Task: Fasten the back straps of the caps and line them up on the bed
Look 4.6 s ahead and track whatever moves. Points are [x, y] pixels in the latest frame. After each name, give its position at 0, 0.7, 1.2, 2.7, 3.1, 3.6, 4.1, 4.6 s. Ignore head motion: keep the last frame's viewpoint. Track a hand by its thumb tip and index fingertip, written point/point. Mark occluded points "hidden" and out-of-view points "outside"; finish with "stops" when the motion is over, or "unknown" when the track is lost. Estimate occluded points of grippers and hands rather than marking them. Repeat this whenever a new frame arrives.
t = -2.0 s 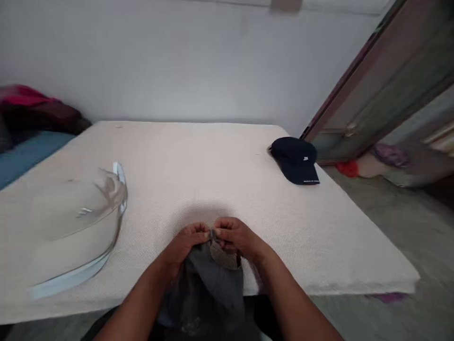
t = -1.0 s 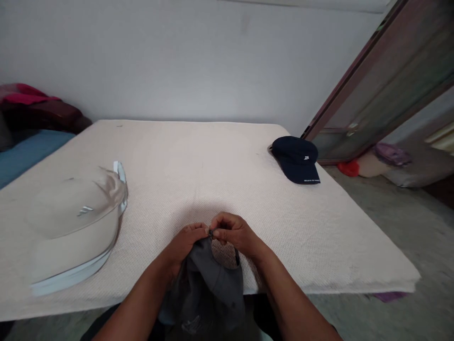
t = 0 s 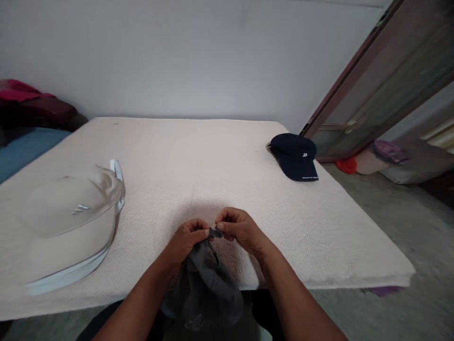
gray Always baseball cap: [203, 286] [205, 289] [206, 290] [207, 288] [206, 286] [206, 282] [210, 281] [215, 284]
left hand: [213, 231]/[207, 231] [216, 235]/[210, 233] [217, 237]/[213, 236] [212, 240]/[209, 241] [211, 237]/[209, 239] [206, 235]/[207, 237] [212, 236]/[216, 242] [221, 245]/[225, 247]
right hand: [218, 226]/[219, 223] [218, 234]/[216, 231] [218, 236]/[216, 233] [215, 244]/[211, 237] [216, 242]/[209, 236] [216, 237]/[215, 231] [218, 241]/[215, 230] [224, 227]/[223, 218]

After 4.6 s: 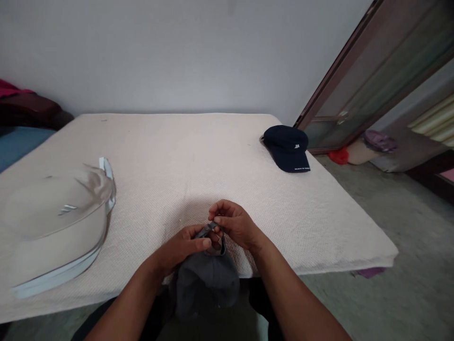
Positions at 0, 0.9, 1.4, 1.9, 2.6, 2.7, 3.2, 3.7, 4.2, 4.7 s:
gray Always baseball cap: [207, 276] [212, 249] [191, 218] [214, 198] [252, 150] [252, 153] stops
left hand: [212, 238]/[217, 240] [186, 210]/[201, 220] [162, 203]/[166, 197] [167, 199]/[174, 197] [188, 206]/[190, 203] [189, 206]/[190, 203] [179, 209]/[178, 206] [122, 229]/[118, 229] [84, 262]/[80, 259] [58, 237]/[61, 254]
right hand: [215, 221]/[214, 211] [232, 201]/[229, 198] [235, 220]/[227, 219] [260, 200]/[254, 194] [272, 159]/[276, 160] [271, 167]/[275, 168] [264, 180]/[267, 181] [247, 194]/[249, 196] stops

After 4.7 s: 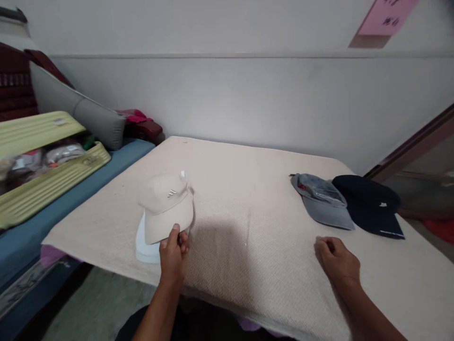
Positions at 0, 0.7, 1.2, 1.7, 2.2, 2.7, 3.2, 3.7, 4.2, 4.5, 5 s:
beige baseball cap: [166, 206] [241, 211] [277, 254] [261, 280] [265, 297] [261, 302] [262, 309] [262, 313] [262, 315] [262, 318] [262, 321]
left hand: [181, 225]/[182, 239] [256, 260]/[259, 281] [263, 267]/[267, 262] [269, 239]/[273, 227] [262, 258]/[262, 254] [259, 251]/[260, 250] [266, 254]/[266, 255] [267, 255]/[268, 258] [268, 257]/[268, 257] [271, 261]/[271, 261] [272, 262]/[271, 264]
right hand: [319, 241]/[320, 242] [306, 236]/[293, 238] [331, 242]/[321, 238] [299, 292]/[292, 284] [301, 237]/[292, 239] [298, 241]/[291, 247] [293, 251]/[291, 251] [286, 254]/[286, 262] [285, 258]/[288, 267] [283, 258]/[282, 265] [283, 263]/[284, 271]

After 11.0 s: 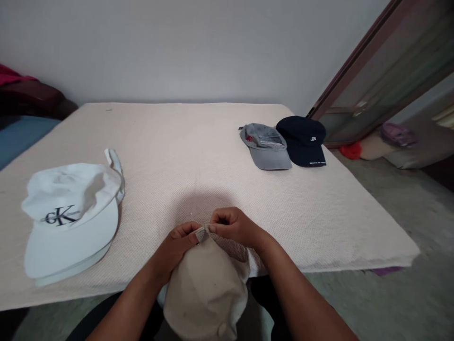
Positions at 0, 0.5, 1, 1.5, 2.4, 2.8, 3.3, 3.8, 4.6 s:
right hand: [208, 228]/[216, 232] [209, 233]/[215, 236] [210, 224]/[210, 233] [208, 228]/[201, 224] [214, 231]/[209, 224] [210, 230]/[213, 231] [211, 233]/[215, 235] [213, 239]/[216, 241] [208, 238]/[207, 232]

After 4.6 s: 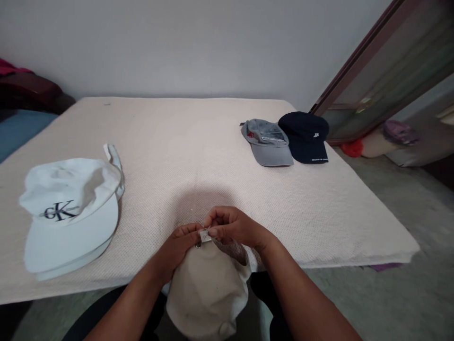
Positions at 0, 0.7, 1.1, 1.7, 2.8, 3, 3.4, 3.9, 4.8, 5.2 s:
left hand: [208, 233]/[209, 237] [205, 232]/[208, 235] [201, 237]/[200, 236] [204, 236]/[207, 237] [204, 230]/[214, 236] [203, 230]/[211, 237] [209, 237]/[214, 242] [205, 236]/[209, 241] [206, 237]/[210, 243] [201, 240]/[205, 240]
right hand: [210, 233]/[208, 227] [213, 227]/[209, 227] [215, 225]/[216, 230] [213, 228]/[208, 224] [213, 220]/[206, 224] [213, 231]/[207, 229] [213, 236]/[205, 230] [212, 237]/[202, 230] [207, 235]/[198, 232] [205, 247]/[198, 237]

